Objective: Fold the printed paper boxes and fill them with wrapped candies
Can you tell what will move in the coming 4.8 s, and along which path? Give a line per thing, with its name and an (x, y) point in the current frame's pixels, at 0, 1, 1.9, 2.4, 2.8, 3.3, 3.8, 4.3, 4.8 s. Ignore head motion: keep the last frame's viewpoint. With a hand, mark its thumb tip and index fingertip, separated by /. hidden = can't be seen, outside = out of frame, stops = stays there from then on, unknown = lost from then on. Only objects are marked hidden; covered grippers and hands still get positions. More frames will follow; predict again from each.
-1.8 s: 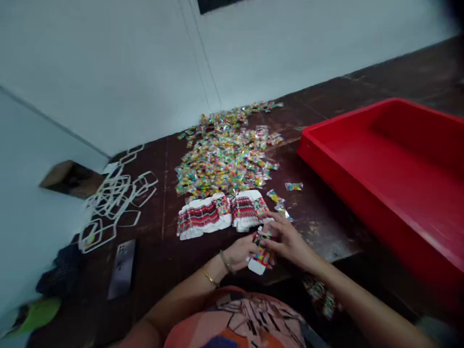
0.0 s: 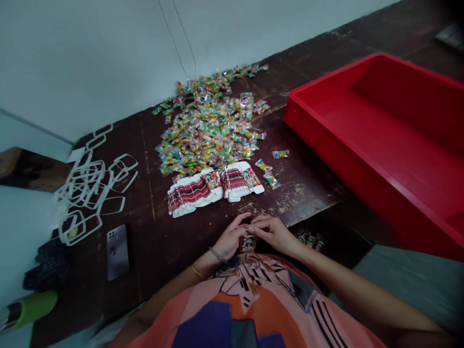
printed paper candy box: (248, 241) (248, 213) (257, 220) (259, 212) (254, 211) hidden hidden hidden hidden
printed paper candy box: (251, 178) (251, 178) (251, 178) (251, 178) (251, 178) (251, 177) (253, 209) (250, 232) (257, 238)
clear-wrapped colorful candy: (272, 180) (275, 218) (262, 211) hidden hidden hidden hidden hidden hidden
left hand: (250, 232)/(251, 215) (250, 220)/(252, 207) (254, 209)/(264, 219) (258, 212)/(261, 208) (260, 209)/(262, 203) (253, 202)/(255, 199) (261, 216)/(262, 213) (263, 237)/(264, 228) (270, 244)/(262, 242)
right hand: (250, 228)/(247, 235) (278, 223)/(272, 216) (269, 209)/(265, 206) (259, 211)/(252, 206) (258, 204)/(250, 197) (267, 195)/(259, 182) (256, 206)/(253, 197) (253, 224)/(253, 226) (257, 227)/(258, 234)

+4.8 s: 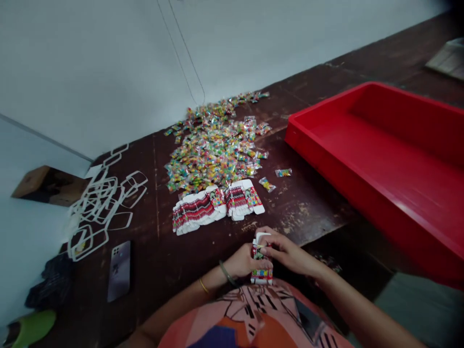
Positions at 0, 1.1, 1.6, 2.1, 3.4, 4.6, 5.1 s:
printed paper candy box: (262, 261) (261, 267) (261, 268) (249, 267) (258, 243) (263, 234) (271, 225)
left hand: (275, 269)/(266, 266) (260, 256)/(264, 242) (259, 264)/(263, 245) (248, 267)/(252, 257) (254, 228)/(266, 239) (261, 234)/(264, 231) unknown
right hand: (261, 249)/(262, 257) (257, 258)/(257, 257) (258, 250)/(252, 249) (268, 194)/(260, 188) (262, 226)/(260, 226) (267, 236)/(260, 229) (265, 228)/(256, 219)

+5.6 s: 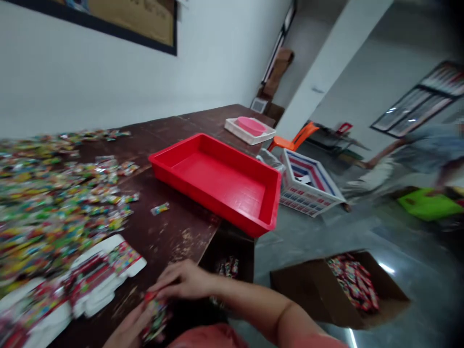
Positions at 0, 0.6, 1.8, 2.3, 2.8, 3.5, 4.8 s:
printed paper candy box: (125, 256) (119, 267) outside outside outside (133, 326) (118, 337)
clear-wrapped colorful candy: (160, 208) (160, 208) (160, 208) (160, 208) (160, 208) (136, 303) hidden
left hand: (155, 304)/(168, 288) (119, 330)/(133, 315) outside/(116, 340) outside/(128, 330) outside/(134, 328) (142, 333)/(145, 306) (114, 334)/(134, 310)
right hand: (162, 299)/(152, 291) (131, 282)/(120, 275) (132, 328)/(132, 331) outside (137, 316)/(123, 321) (130, 307)/(140, 297) (118, 319)/(110, 321)

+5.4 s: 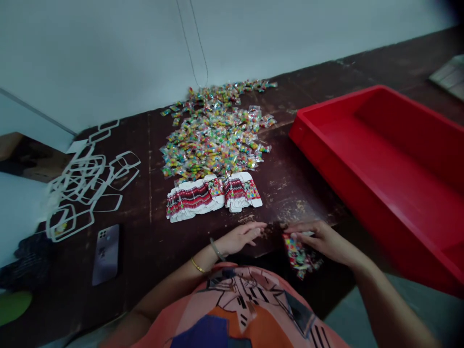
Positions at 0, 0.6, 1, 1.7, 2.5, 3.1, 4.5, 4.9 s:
printed paper candy box: (251, 190) (248, 220) (246, 224) (248, 242) (246, 253) (246, 260) (228, 225) (249, 224)
clear-wrapped colorful candy: hidden hidden hidden hidden hidden hidden (269, 192) (263, 229)
left hand: (259, 229)/(266, 229) (254, 233)/(257, 226) (254, 241)/(253, 239) (257, 242)/(252, 234) (242, 249)/(246, 242) (246, 250)/(249, 231) (234, 230)/(233, 223) (258, 240)/(255, 224)
right hand: (285, 234)/(276, 228) (254, 224)/(248, 216) (249, 220)/(249, 217) (256, 233)/(255, 236) (257, 244)/(253, 244) (247, 247)/(243, 246) (268, 205)/(266, 193) (266, 232)/(261, 223)

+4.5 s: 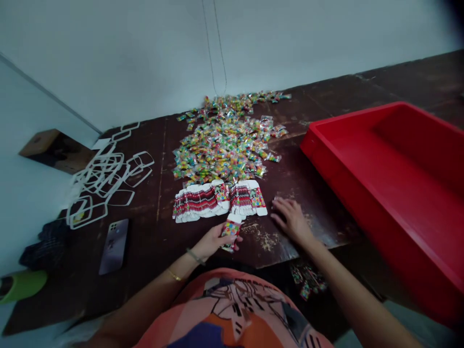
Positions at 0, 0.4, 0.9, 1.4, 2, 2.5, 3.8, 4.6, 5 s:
printed paper candy box: (231, 232) (253, 234) (249, 243) (259, 238) hidden hidden hidden hidden hidden
printed paper candy box: (257, 197) (257, 197) (257, 197) (257, 197) (257, 197) (253, 223) (253, 270) (245, 273) (243, 270)
clear-wrapped colorful candy: (276, 203) (266, 241) hidden hidden hidden hidden hidden hidden hidden
left hand: (237, 238)/(237, 231) (260, 251)/(259, 234) (245, 229)/(258, 242) (256, 234)/(265, 233) (261, 237)/(264, 230) (257, 233)/(259, 228) (257, 256)/(263, 272) (248, 269)/(257, 258) (246, 265)/(250, 258)
right hand: (274, 216)/(272, 203) (270, 244)/(265, 234) (266, 235)/(261, 229) (263, 234)/(254, 229) (289, 248)/(279, 237) (264, 240)/(257, 228) (256, 262)/(257, 257) (253, 261)/(243, 257) (251, 266)/(238, 262)

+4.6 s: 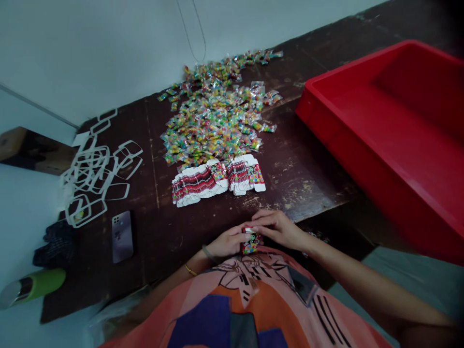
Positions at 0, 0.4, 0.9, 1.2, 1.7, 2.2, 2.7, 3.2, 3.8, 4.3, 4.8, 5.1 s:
printed paper candy box: (250, 242) (247, 238) (230, 216) (243, 207) (260, 217) (252, 214) (261, 208) (257, 216) hidden hidden hidden hidden
printed paper candy box: (255, 174) (255, 174) (255, 174) (255, 174) (255, 174) (255, 174) (255, 174) (255, 174) (255, 174) (250, 198) (258, 221) (256, 220)
clear-wrapped colorful candy: (268, 128) (268, 128) (275, 146) (277, 219) (272, 204) hidden hidden hidden hidden hidden hidden hidden
left hand: (252, 238)/(260, 228) (250, 235)/(254, 228) (229, 224)/(226, 217) (245, 211)/(247, 206) (265, 230)/(265, 214) (249, 204)/(260, 211) (255, 208)/(263, 202) (260, 219)/(265, 213) (264, 209)/(267, 201) (257, 208)/(260, 200) (272, 230)/(265, 228) (257, 217)/(248, 203)
right hand: (257, 230)/(247, 228) (255, 234)/(243, 233) (277, 156)/(273, 148) (287, 234)/(276, 222) (272, 206)/(272, 207) (265, 206)/(260, 200) (262, 208)/(254, 203) (267, 206)/(258, 204) (289, 212)/(279, 203) (265, 214)/(257, 204) (264, 219)/(266, 220) (266, 212)/(267, 207)

